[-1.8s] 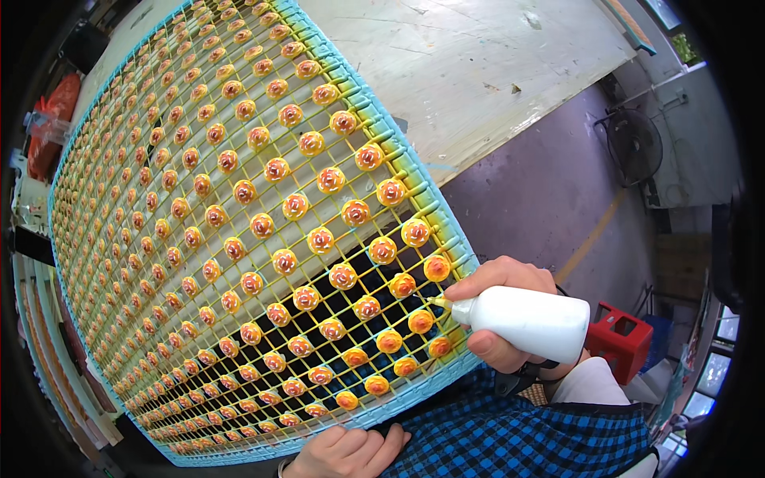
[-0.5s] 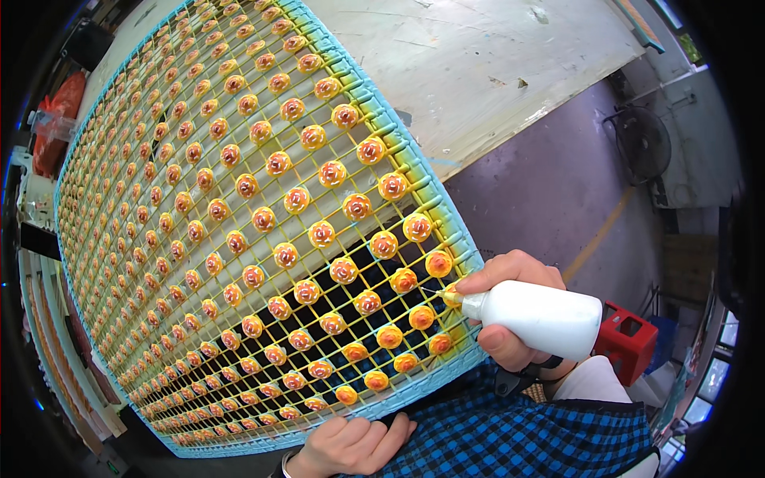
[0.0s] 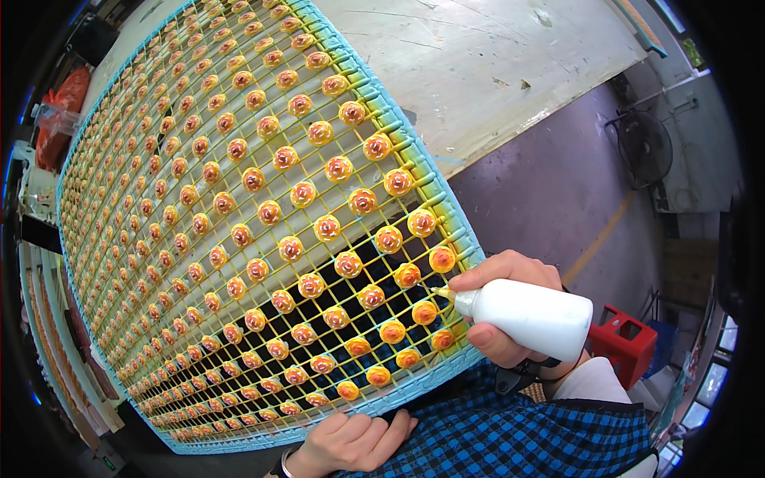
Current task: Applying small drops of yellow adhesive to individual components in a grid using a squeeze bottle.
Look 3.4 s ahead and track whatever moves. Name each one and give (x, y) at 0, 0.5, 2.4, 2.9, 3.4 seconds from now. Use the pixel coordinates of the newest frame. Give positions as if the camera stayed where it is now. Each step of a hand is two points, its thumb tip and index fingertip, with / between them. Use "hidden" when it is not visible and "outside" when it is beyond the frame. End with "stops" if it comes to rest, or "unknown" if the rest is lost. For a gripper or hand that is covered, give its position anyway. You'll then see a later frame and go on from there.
white squeeze bottle with yellow nozzle: (528, 318) (522, 320) (528, 297) (520, 294) (517, 295)
right hand: (460, 336)/(469, 291) (454, 335)/(468, 293) (454, 316)/(462, 269) (448, 314)/(452, 272) (445, 314)/(450, 273)

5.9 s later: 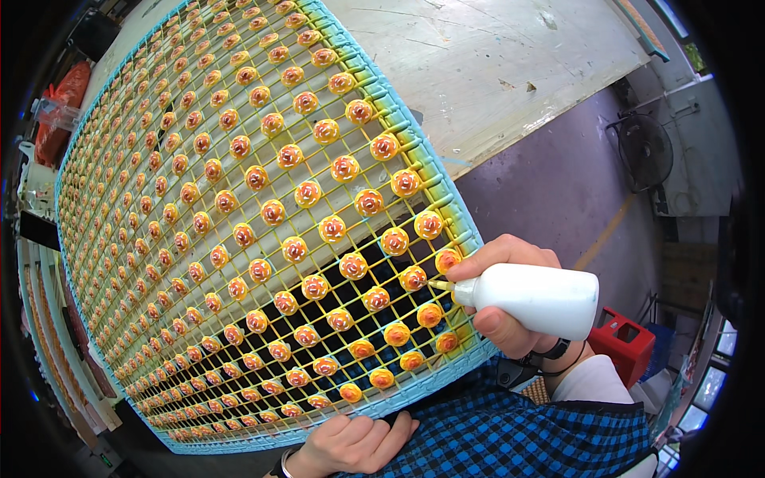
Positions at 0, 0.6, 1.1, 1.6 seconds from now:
right hand: (464, 322)/(465, 279) (459, 328)/(463, 284) (456, 332)/(462, 290) (460, 328)/(466, 295)

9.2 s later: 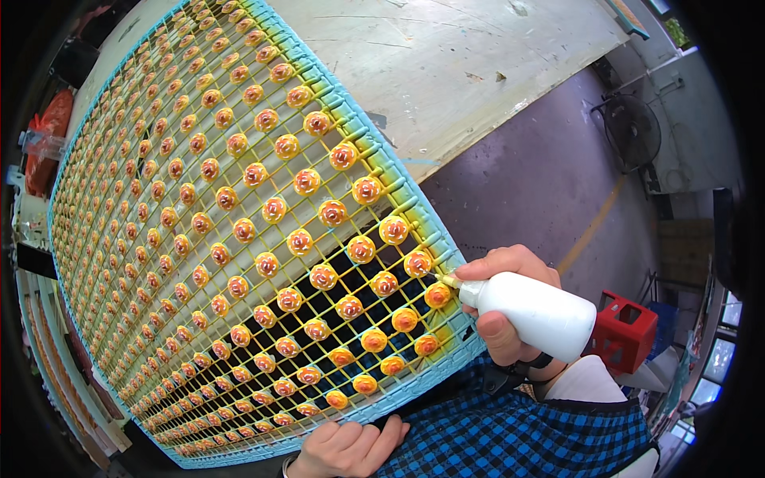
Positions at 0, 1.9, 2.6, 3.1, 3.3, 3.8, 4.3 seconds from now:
white squeeze bottle with yellow nozzle: (534, 313) (530, 317) (479, 400) (433, 405) stops
right hand: (475, 323)/(473, 275) (465, 332)/(471, 285) (412, 426)/(415, 358) (365, 416)/(380, 366) (365, 412)/(379, 363) (367, 416)/(380, 363) (370, 416)/(381, 367)

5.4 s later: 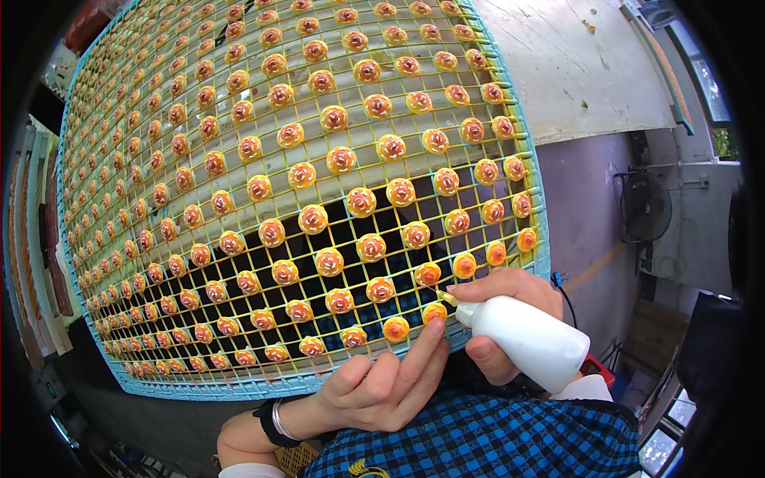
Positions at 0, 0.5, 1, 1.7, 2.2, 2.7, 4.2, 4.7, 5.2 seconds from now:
white squeeze bottle with yellow nozzle: (527, 341) (537, 339) (535, 337) (540, 333) (538, 330) (539, 330) (531, 333) (537, 332) (536, 337)
right hand: (456, 347)/(473, 296) (462, 351)/(480, 296) (462, 347)/(480, 297) (471, 341)/(485, 288) (470, 341)/(482, 282) (464, 339)/(481, 283) (455, 344)/(478, 293) (467, 348)/(481, 298) (462, 349)/(478, 303)

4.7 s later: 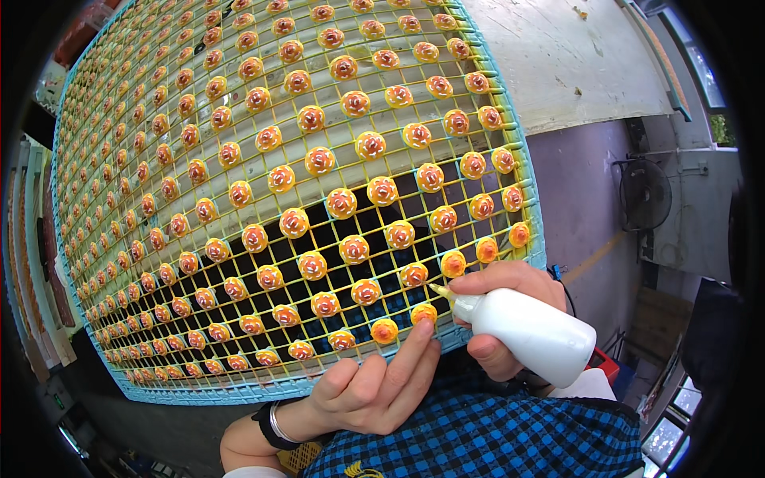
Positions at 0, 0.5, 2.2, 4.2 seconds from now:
right hand: (456, 352)/(471, 298) (452, 352)/(468, 303) (455, 349)/(471, 296) (461, 367)/(469, 313)

